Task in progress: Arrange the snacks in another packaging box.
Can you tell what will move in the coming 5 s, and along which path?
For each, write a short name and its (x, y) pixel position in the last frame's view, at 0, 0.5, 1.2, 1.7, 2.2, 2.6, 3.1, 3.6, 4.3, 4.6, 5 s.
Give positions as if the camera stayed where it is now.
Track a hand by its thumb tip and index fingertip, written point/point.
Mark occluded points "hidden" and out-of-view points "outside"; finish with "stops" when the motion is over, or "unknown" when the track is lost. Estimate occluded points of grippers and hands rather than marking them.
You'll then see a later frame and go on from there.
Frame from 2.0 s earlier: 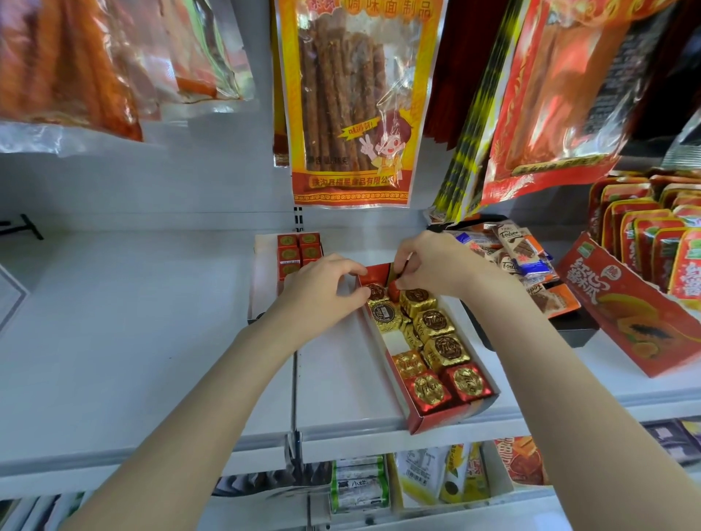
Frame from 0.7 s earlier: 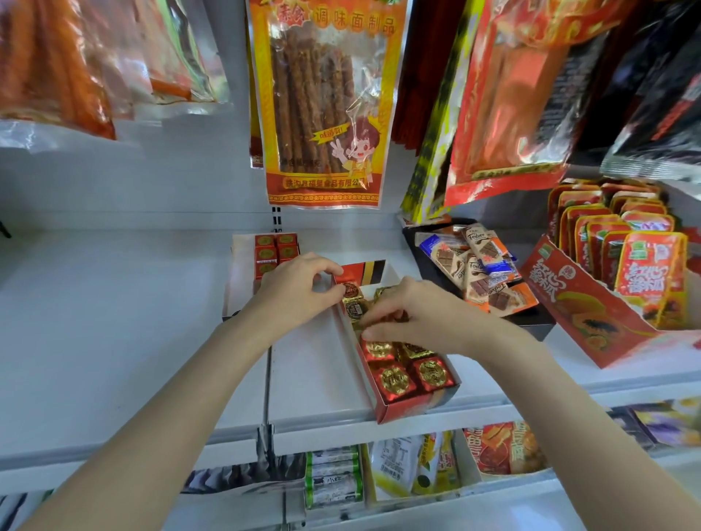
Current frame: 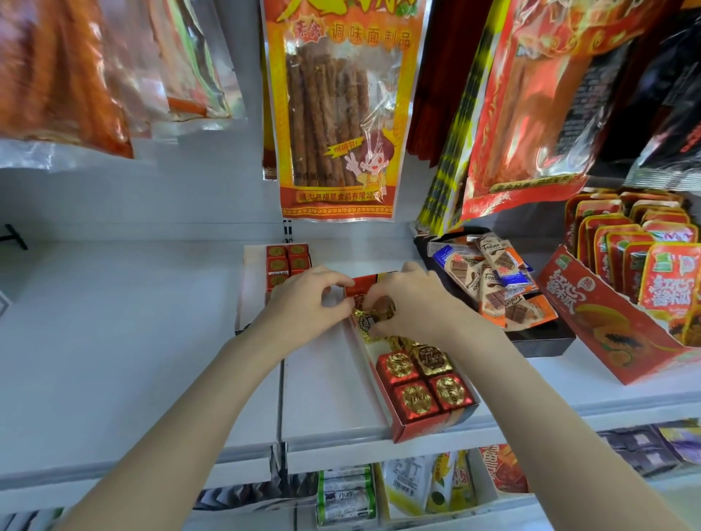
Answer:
gold foil square candy: hidden hidden hidden (359, 302) (363, 302) (370, 305) (368, 283) (357, 282) stops
gold foil square candy: (367, 322) (371, 321) (382, 289) (387, 286) (384, 288) (389, 298) (389, 298) (389, 298) (389, 298) (389, 298) hidden
gold foil square candy: (403, 311) (403, 311) (403, 311) (403, 311) (403, 311) (403, 311) (403, 311) (400, 306) (399, 309) (403, 294) (406, 302)
left hand: (354, 297)/(358, 280) (355, 297)/(358, 280) (363, 289)/(372, 281) (364, 297)/(369, 280) (363, 294)/(373, 276) (374, 306)/(355, 285) (379, 289)/(368, 265) (366, 289)/(359, 267) stops
right hand: (362, 327)/(355, 303) (364, 336)/(358, 307) (394, 287)/(391, 272) (384, 275)/(389, 268) (397, 285)/(381, 291) (435, 286)/(399, 287) (442, 290)/(400, 296) (374, 323)/(386, 290) (382, 322)/(392, 290) (378, 304)/(388, 279) (403, 309)/(375, 302)

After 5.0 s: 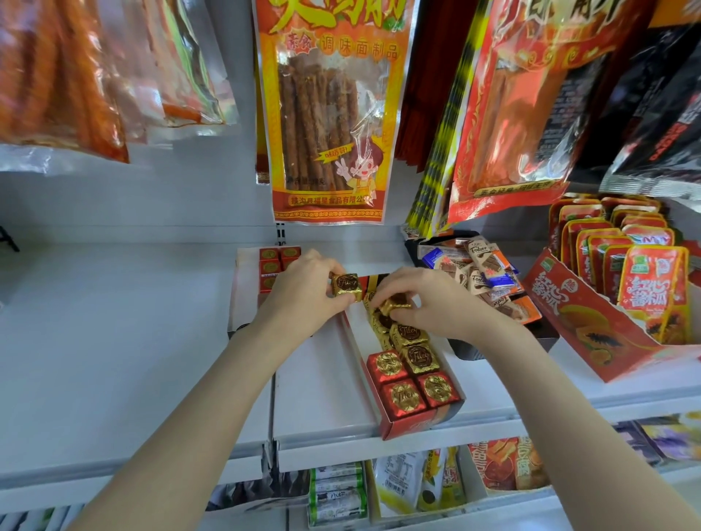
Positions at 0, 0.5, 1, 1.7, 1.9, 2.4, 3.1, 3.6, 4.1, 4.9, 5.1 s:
red cardboard candy box: (398, 357) (398, 357) (398, 357) (398, 357) (398, 357) (398, 357) (398, 357) (398, 357) (397, 352) (369, 288) (369, 288)
gold foil square candy: (346, 285) (346, 284) (348, 284) (391, 277) (381, 288) (383, 291) (386, 291) (367, 246) stops
left hand: (355, 291)/(347, 270) (354, 290)/(346, 271) (358, 289)/(350, 268) (370, 279)/(376, 260) (365, 293)/(367, 281) (365, 303)/(376, 314) (368, 305)/(384, 320) (364, 291)/(378, 298) (285, 334)/(298, 310) (277, 322)/(284, 283) (282, 343)/(295, 297)
right hand: (392, 310)/(365, 303) (396, 309)/(363, 321) (415, 305)/(369, 307) (394, 273)/(398, 262) (386, 276)/(382, 267) (397, 281)/(388, 269) (404, 283)/(390, 283) (409, 291)/(396, 280) (417, 425)/(389, 329) (317, 317)/(296, 290) (316, 313)/(288, 286)

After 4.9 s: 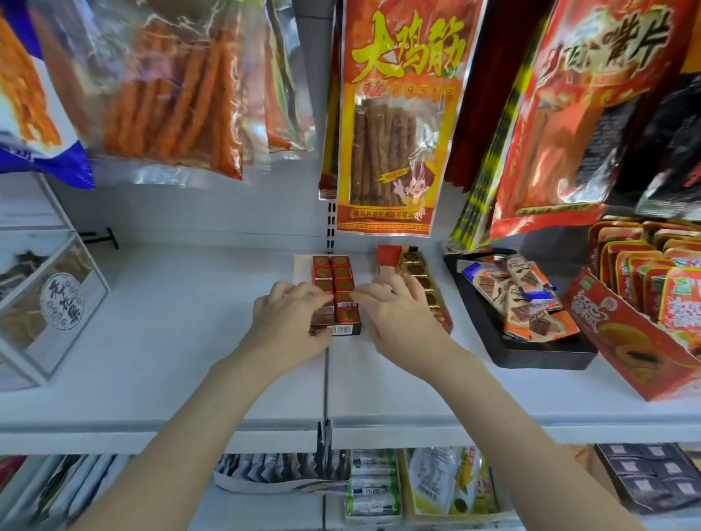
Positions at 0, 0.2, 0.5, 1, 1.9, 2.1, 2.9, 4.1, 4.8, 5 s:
left hand: (333, 317)/(339, 285) (336, 337)/(348, 297) (333, 341)/(346, 298) (333, 341)/(353, 298) (324, 303)/(333, 285) (335, 299)/(343, 288) (328, 300)/(339, 279) (325, 331)/(354, 301) (353, 326)/(349, 275) (358, 328)/(350, 274)
right hand: (368, 316)/(350, 291) (366, 313)/(341, 288) (365, 315)/(344, 293) (361, 309)/(342, 299) (359, 280)/(349, 284) (357, 286)/(357, 292) (341, 284)/(351, 275) (358, 284)/(349, 288) stops

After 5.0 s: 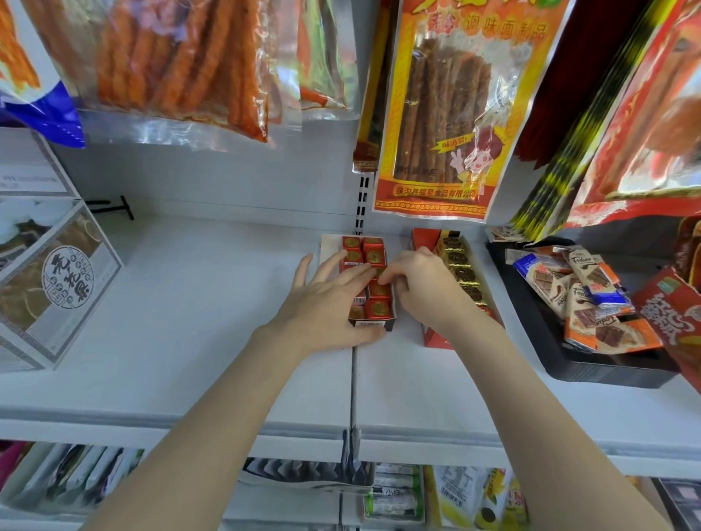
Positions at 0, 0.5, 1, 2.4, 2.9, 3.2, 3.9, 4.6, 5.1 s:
left hand: (390, 323)/(383, 260) (378, 321)/(361, 251) (383, 353)/(385, 277) (392, 338)/(394, 271) (364, 325)/(364, 272) (368, 332)/(372, 281) (361, 300)/(359, 281) (375, 327)/(381, 285) (374, 332)/(382, 287)
right hand: (397, 274)/(376, 274) (390, 264)/(373, 242) (388, 270)/(366, 245) (408, 275)/(371, 250) (425, 277)/(385, 272) (410, 296)/(381, 286) (453, 286)/(408, 280) (402, 306)/(380, 284) (403, 308)/(379, 284)

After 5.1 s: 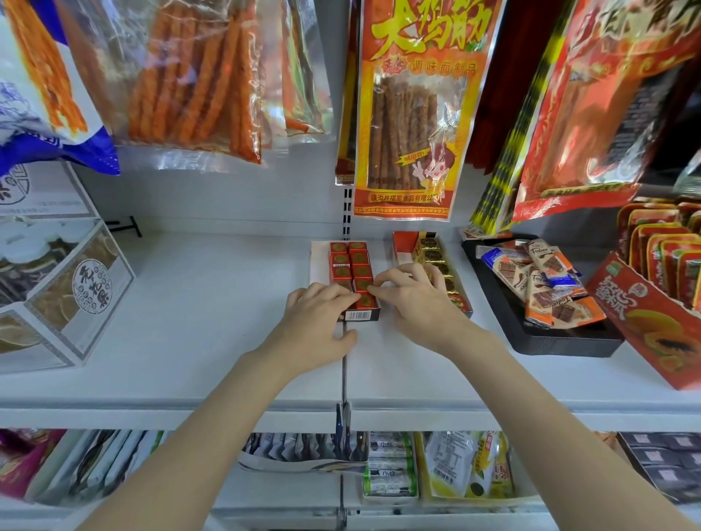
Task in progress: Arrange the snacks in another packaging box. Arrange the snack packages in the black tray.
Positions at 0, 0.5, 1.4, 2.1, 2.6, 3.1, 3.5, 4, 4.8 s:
black plastic tray: (539, 297) (539, 297) (539, 297) (547, 333) (555, 330) stops
orange-ended chocolate wafer packet: (575, 312) (575, 312) (575, 312) (566, 318) (559, 322) (629, 328) (603, 331) (603, 346) hidden
orange-ended chocolate wafer packet: (539, 299) (539, 299) (539, 299) (530, 347) (514, 317) (524, 311) (526, 324) (531, 323) (533, 322)
blue-ended chocolate wafer packet: (506, 268) (506, 268) (506, 268) (505, 304) (522, 296) stops
blue-ended chocolate wafer packet: (552, 265) (552, 265) (552, 265) (543, 310) (534, 278) stops
left hand: (360, 320)/(366, 283) (341, 303)/(350, 279) (511, 332)/(521, 300) (528, 340)/(534, 318) (521, 348)/(523, 324) (515, 322)/(521, 304) (549, 348)/(542, 353) (551, 366)/(552, 347) (520, 321)/(535, 293)
right hand: (385, 299)/(364, 281) (396, 287)/(370, 271) (555, 352)/(555, 339) (563, 365)/(568, 343) (602, 333)/(583, 313) (672, 312)/(669, 308) (642, 318)/(643, 302) (597, 312)/(586, 309) (612, 327)/(583, 305)

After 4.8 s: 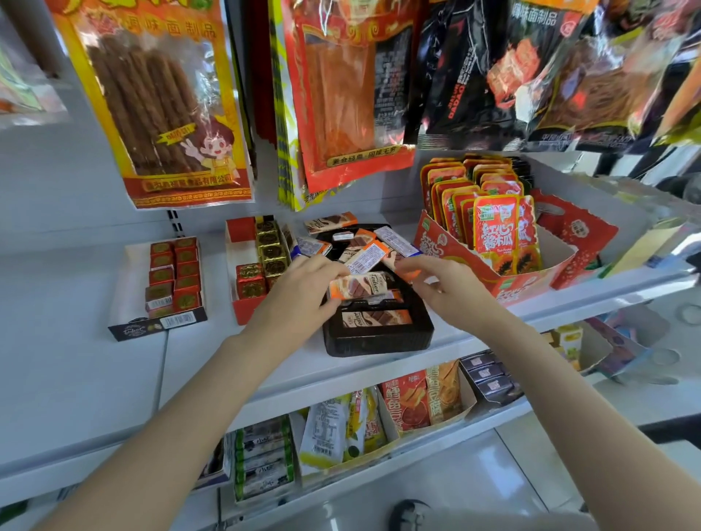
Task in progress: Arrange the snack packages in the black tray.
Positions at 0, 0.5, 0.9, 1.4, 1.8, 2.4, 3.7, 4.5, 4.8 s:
black plastic tray: (373, 291) (373, 291) (373, 291) (373, 291) (373, 291) (372, 286) (379, 290) (380, 310) (380, 311)
orange-ended chocolate wafer packet: (359, 287) (369, 259) (394, 226) (406, 270) (407, 270) (406, 271) (417, 270) (419, 274) (390, 289)
orange wafer packet with white label: (366, 259) (366, 259) (362, 261) (370, 253) (368, 246) (370, 243) (375, 249) (365, 269) (363, 266)
left hand: (340, 290)/(351, 260) (342, 271)/(346, 251) (343, 286)/(351, 267) (392, 300)/(377, 287) (397, 298)/(375, 288) (396, 308)/(371, 292) (402, 309)/(402, 294) (345, 282)/(359, 278) (370, 281)/(374, 265)
right hand: (416, 277)/(394, 262) (391, 263)/(387, 257) (406, 237)/(410, 232) (423, 271)/(426, 261) (426, 271)/(433, 264) (425, 271)/(431, 264) (436, 272)/(440, 263) (432, 270)/(425, 267) (399, 288)/(389, 286)

